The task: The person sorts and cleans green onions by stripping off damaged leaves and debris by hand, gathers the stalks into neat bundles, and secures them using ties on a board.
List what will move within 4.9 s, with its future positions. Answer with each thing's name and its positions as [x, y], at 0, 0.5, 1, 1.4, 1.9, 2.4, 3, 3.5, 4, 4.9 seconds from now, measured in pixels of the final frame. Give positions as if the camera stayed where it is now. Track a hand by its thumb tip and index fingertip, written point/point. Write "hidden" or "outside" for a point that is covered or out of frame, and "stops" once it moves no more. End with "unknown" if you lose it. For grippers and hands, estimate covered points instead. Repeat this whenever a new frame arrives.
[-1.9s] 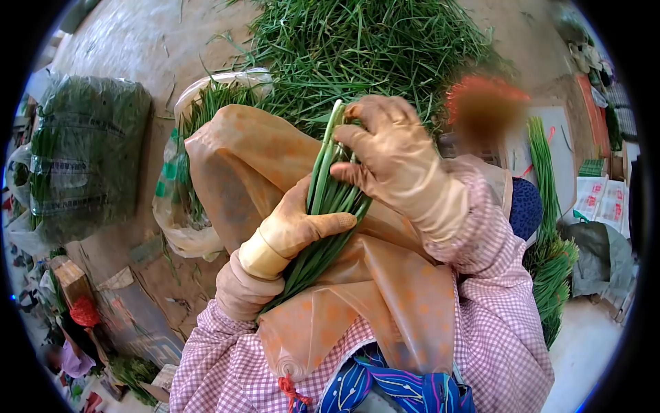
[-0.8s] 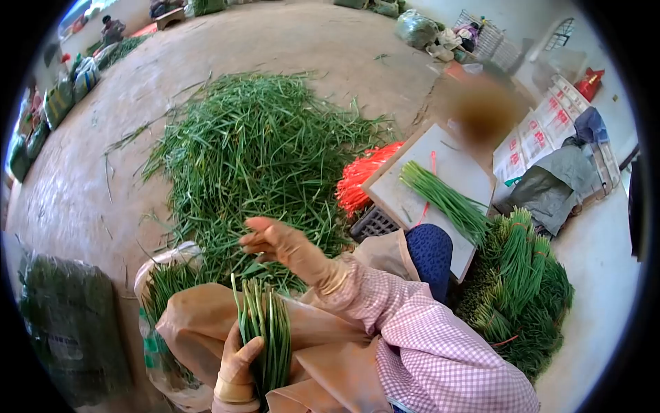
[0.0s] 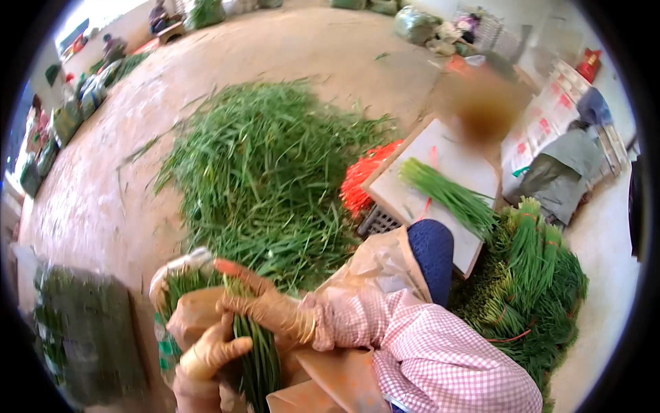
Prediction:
bunch of green onions: [256, 356] [262, 347] [264, 356] [259, 351] [250, 350] [220, 310] [242, 276] [248, 282] stops
left hand: [249, 340]/[259, 310] [284, 331]/[291, 310] [286, 335]/[290, 319] [275, 325]/[276, 302] [259, 324]/[267, 306] [194, 261]/[203, 246] [177, 225]/[177, 217] [163, 232]/[169, 229] [169, 231]/[172, 228] [174, 229]/[179, 225]
right hand: [225, 298]/[219, 267] [276, 174]/[254, 180] [241, 288]/[225, 275] [263, 313]/[264, 298] [268, 223]/[266, 219] [241, 224]/[235, 222] [266, 224]/[239, 261] [265, 215]/[256, 230] [263, 272]/[273, 278] [258, 252]/[261, 258]

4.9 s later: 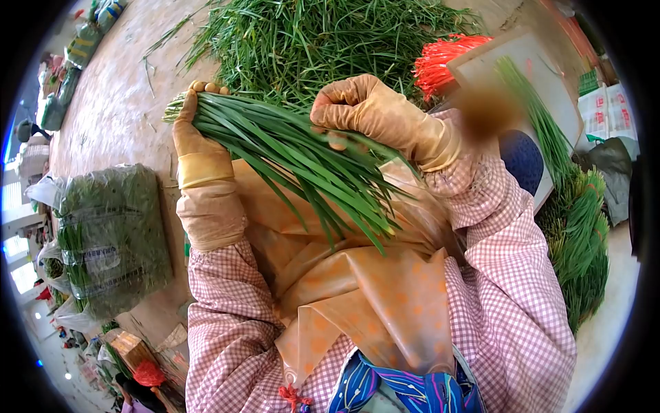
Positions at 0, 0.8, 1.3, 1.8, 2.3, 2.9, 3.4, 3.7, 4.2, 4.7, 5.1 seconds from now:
bunch of green onions: [289, 153] [298, 144] [301, 142] [298, 139] [307, 132] [291, 154] [289, 167] [278, 160] [278, 157] [272, 133] [295, 120]
left hand: [190, 92]/[199, 86] [189, 94]/[197, 85] [187, 94]/[196, 86] [193, 92]/[201, 85] [193, 94]/[201, 84] [179, 89]/[188, 82] [167, 93]/[171, 84] [167, 93]/[174, 83] [171, 91]/[179, 76] [191, 78]/[198, 73] [229, 77]/[229, 77]
right hand: [309, 114]/[311, 123] [378, 207]/[386, 207] [412, 203]/[408, 189] [362, 179]/[368, 173] [405, 187]/[407, 182] [485, 129]/[472, 125] [407, 168]/[398, 169] [338, 193]/[348, 186] [354, 184]/[360, 176] [345, 176]/[358, 180] [321, 135]/[326, 47]

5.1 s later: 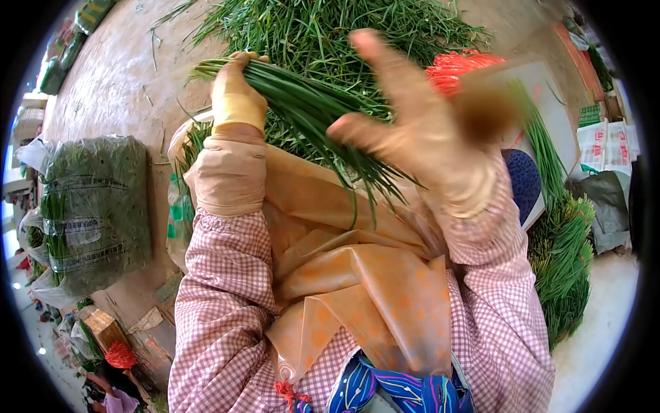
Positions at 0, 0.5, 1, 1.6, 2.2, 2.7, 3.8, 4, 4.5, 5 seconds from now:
bunch of green onions: [304, 108] [346, 91] [347, 125] [337, 117] [352, 115] [340, 99] [535, 82] [534, 124] hidden hidden
left hand: [243, 53]/[243, 54] [274, 25]/[302, 21] [276, 46]/[280, 46] [257, 60]/[263, 59] [253, 62]/[258, 61] [248, 69]/[256, 64] [234, 60]/[246, 57] [181, 83]/[188, 69] [181, 198]/[178, 200] [209, 176]/[185, 171]
right hand: [341, 124]/[362, 38] [344, 90]/[309, 104] [391, 47]/[374, 61] [391, 140]/[400, 147] [449, 174]/[454, 183] [514, 113]/[502, 106] [552, 105]/[554, 75] [539, 141]/[549, 113] [415, 60]/[405, 35] [224, 177]/[227, 175]

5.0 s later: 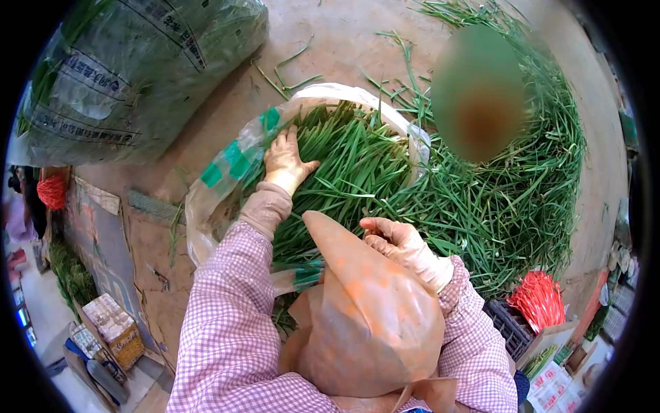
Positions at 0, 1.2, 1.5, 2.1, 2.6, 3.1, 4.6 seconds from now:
bunch of green onions: hidden [243, 183] [322, 215] [346, 231] [382, 171] [379, 169] [365, 205]
left hand: [316, 165]/[294, 126] [234, 142]/[243, 125] [362, 192]/[363, 163] [336, 216]/[321, 174] [365, 189]/[330, 127] [375, 187]/[355, 134] [367, 231]/[358, 182]
right hand: [369, 240]/[364, 227] [389, 165]/[389, 140] [356, 142]/[359, 121] [390, 187]/[390, 188] [374, 151]/[388, 142] [378, 172]/[393, 157] [380, 177]/[387, 158]

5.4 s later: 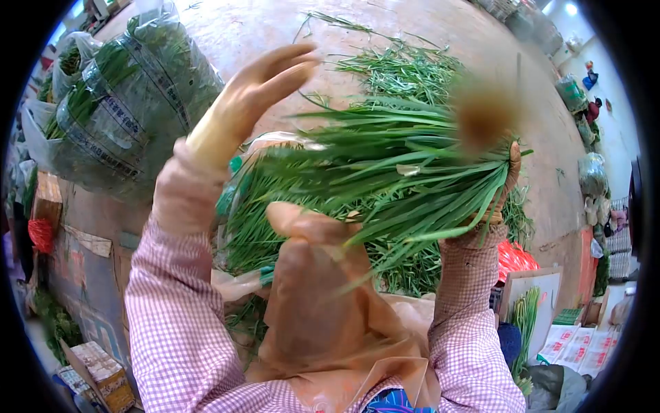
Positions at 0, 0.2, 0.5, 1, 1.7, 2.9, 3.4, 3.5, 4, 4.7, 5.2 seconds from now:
bunch of green onions: [418, 165] [419, 223] [449, 268] [449, 294] [442, 281] [412, 242] [333, 271] [334, 276] [365, 321] [361, 278] [355, 284]
left hand: [304, 72]/[312, 46] [478, 162]/[455, 179] [485, 245]/[472, 255] [473, 335]/[466, 324] [446, 322]/[442, 313] [367, 306]/[373, 274] [260, 324]/[280, 318] [261, 343]/[274, 324] [278, 355]/[309, 309] [271, 319]/[311, 273] [276, 322]/[306, 286]
right hand: [514, 146]/[501, 128] [527, 173]/[513, 154] [523, 207]/[508, 196] [495, 218]/[491, 215] [486, 229]/[473, 214] [457, 227]/[432, 207] [505, 210]/[497, 203] [521, 209]/[507, 195] [388, 314]/[378, 281] [469, 227]/[471, 218] [446, 279]/[446, 276]

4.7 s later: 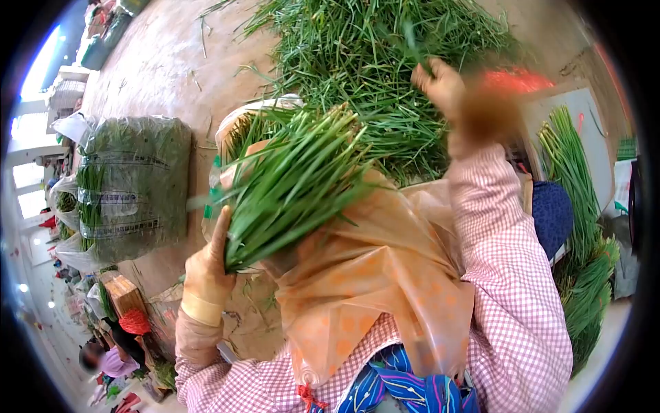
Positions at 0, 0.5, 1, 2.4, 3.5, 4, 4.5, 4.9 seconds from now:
bunch of green onions: [294, 191] [288, 199] [296, 216] [304, 228] [307, 219] [233, 125] [283, 181] [280, 198]
left hand: [234, 261]/[227, 210] [245, 262]/[230, 222] [244, 257]/[261, 225] [232, 278]/[235, 248] [242, 262]/[238, 231] [160, 103]/[170, 62] [238, 267]/[238, 252] [255, 286]/[261, 280]
right hand: [408, 74]/[413, 65] [362, 144]/[360, 141] [289, 193]/[283, 158] [398, 61]/[394, 71] outside [299, 311]/[267, 292] [381, 91]/[307, 94] [317, 66]/[307, 83]

